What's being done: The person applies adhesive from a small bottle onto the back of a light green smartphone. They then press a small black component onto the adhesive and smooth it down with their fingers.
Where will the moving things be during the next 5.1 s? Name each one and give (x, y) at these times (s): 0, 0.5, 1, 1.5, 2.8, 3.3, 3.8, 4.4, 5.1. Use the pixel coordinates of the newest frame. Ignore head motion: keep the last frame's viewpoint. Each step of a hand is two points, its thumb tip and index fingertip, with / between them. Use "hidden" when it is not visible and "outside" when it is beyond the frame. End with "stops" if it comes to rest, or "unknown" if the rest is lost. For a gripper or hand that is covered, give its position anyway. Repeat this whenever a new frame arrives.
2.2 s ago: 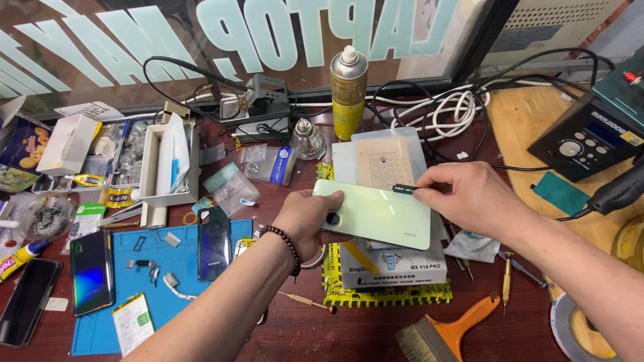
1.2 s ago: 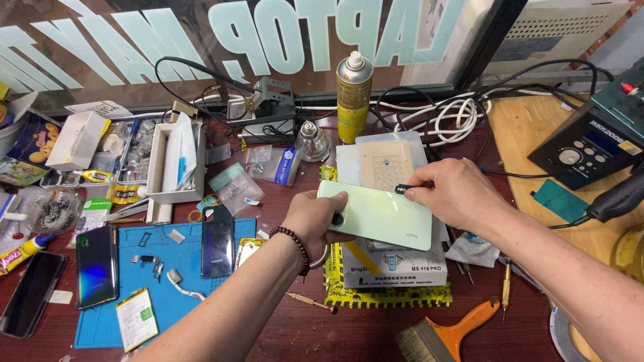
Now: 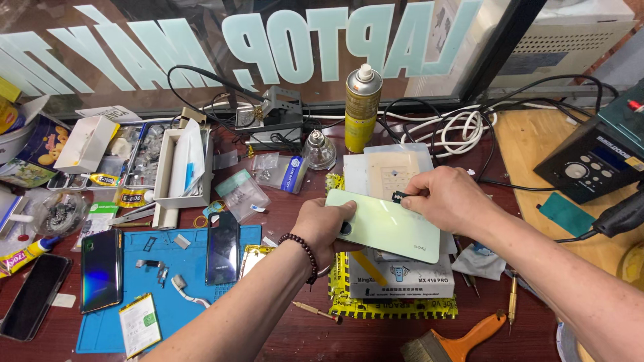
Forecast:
small translucent squeeze bottle: hidden hidden hidden hidden (472, 207) (468, 203) (454, 203) (454, 204) (503, 188)
right hand: (405, 204)/(407, 198) (411, 208)/(413, 199) (413, 206)/(409, 191) (410, 204)/(408, 196) (468, 219)/(481, 199) (455, 215)/(462, 192) (444, 216)/(440, 189) (438, 218)/(439, 193) (502, 180)/(505, 165)

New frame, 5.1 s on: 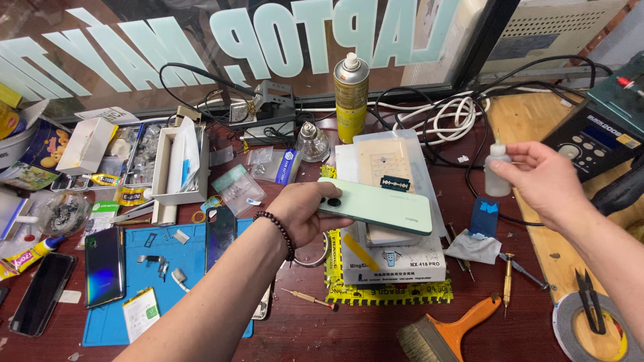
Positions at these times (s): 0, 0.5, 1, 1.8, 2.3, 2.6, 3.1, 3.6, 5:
light green smartphone: (374, 206) (378, 200) (375, 202) (374, 210) (373, 210) (374, 211) (374, 211) (368, 196) (384, 195)
black razor blade: (395, 183) (395, 181) (399, 180) (395, 185) (395, 182) (395, 184) (394, 184) (391, 172) (401, 166)
small translucent squeeze bottle: (497, 173) (461, 190) stops
left hand: (339, 190)/(344, 193) (338, 184)/(346, 185) (342, 184)/(346, 181) (346, 195)/(341, 189) (347, 196)/(340, 190) (347, 197)/(340, 192) (347, 197)/(340, 192) (339, 180)/(341, 175) (346, 237)/(332, 236)
right hand: (495, 165)/(499, 150) (458, 191)/(470, 170) (449, 169)/(448, 156) (401, 188)/(403, 183) (400, 187)/(401, 182) (401, 190)/(404, 183) (399, 188)/(401, 183) (481, 146)/(478, 148) (440, 155)/(442, 146)

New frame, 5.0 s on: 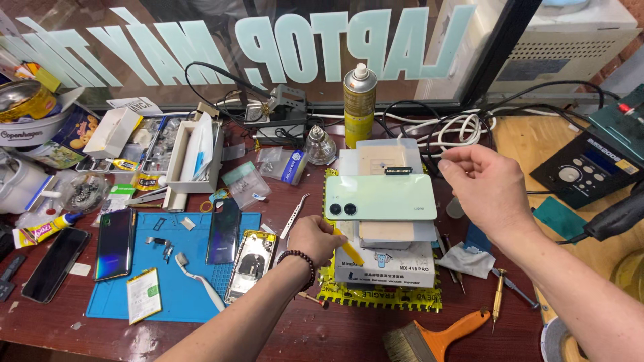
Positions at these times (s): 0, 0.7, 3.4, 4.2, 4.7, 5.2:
small clear plastic piece: hidden hidden hidden (233, 173) (282, 189) (337, 186)
left hand: (344, 239)/(330, 237) (286, 214)/(284, 210) (42, 62)/(28, 52) (230, 185)/(228, 189) (274, 191)/(276, 191) (330, 184)/(339, 187)
right hand: (439, 165)/(442, 157) (281, 202)/(278, 197) (39, 50)/(43, 55) (236, 179)/(243, 176) (288, 186)/(289, 180) (336, 192)/(338, 179)

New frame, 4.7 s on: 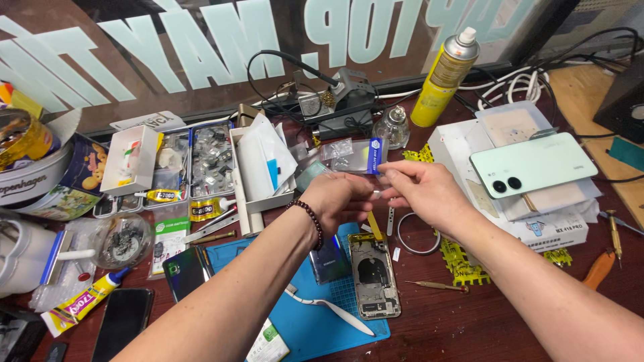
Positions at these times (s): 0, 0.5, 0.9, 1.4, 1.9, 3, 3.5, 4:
light green smartphone: (533, 164) (533, 164) (520, 166) (502, 173) (510, 170) (508, 178) (506, 180) (502, 180)
black razor blade: (541, 134) (541, 134) (541, 134) (530, 136) (524, 137) (511, 141) (517, 140) (522, 140)
small clear plastic piece: (377, 182) (476, 163) hidden hidden hidden hidden hidden hidden
left hand: (368, 187)/(369, 187) (468, 162)/(472, 164) (469, 166)/(439, 138) (479, 175)/(441, 170) (483, 166)/(470, 161) (482, 179)/(463, 169) (494, 164)/(470, 158) (484, 169)/(460, 168)
right hand: (390, 177)/(381, 171) (485, 169)/(471, 155) (558, 125)/(547, 121) (523, 138)/(519, 131) (516, 140)/(512, 136) (501, 145)/(502, 141) (505, 146)/(505, 140) (511, 147)/(509, 140)

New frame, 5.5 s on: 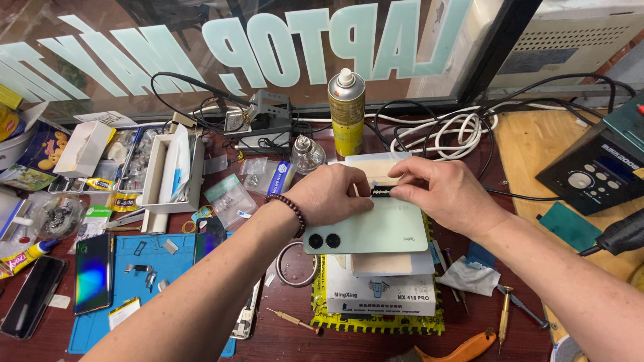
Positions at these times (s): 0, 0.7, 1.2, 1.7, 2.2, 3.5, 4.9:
light green smartphone: (366, 225) (357, 219) (347, 221) (344, 219) (355, 225) (365, 231) (367, 232)
black razor blade: (384, 191) (380, 190) (374, 190) (368, 190) (384, 201) (387, 203) (377, 203)
left hand: (369, 207)/(362, 198) (335, 207)/(340, 198) (322, 198)/(334, 203) (321, 198)/(335, 202) (334, 203)/(344, 206) (347, 212)/(349, 212) (347, 212)/(351, 212)
right hand: (396, 193)/(396, 179) (426, 159)/(423, 161) (450, 184)/(440, 184) (434, 246)/(430, 242) (417, 277)/(429, 275) (389, 208)/(392, 202) (377, 206)/(379, 202)

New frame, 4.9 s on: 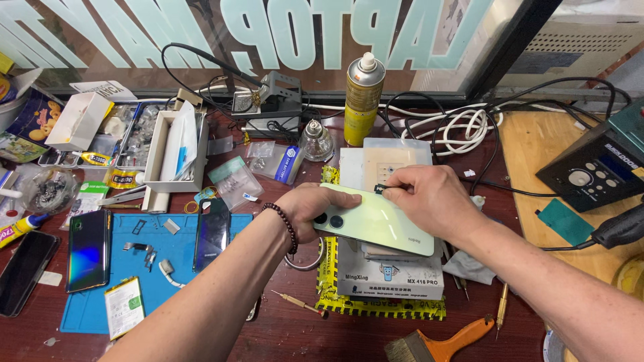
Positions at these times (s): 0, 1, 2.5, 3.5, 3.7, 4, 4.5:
black razor blade: (388, 190) (384, 189) (380, 190) (372, 185) stops
right hand: (389, 192)/(390, 189) (384, 193)/(385, 188) (381, 192)/(384, 189) (372, 189)/(374, 185) (370, 189)/(373, 186) (369, 189)/(371, 185) (431, 169)/(428, 156)

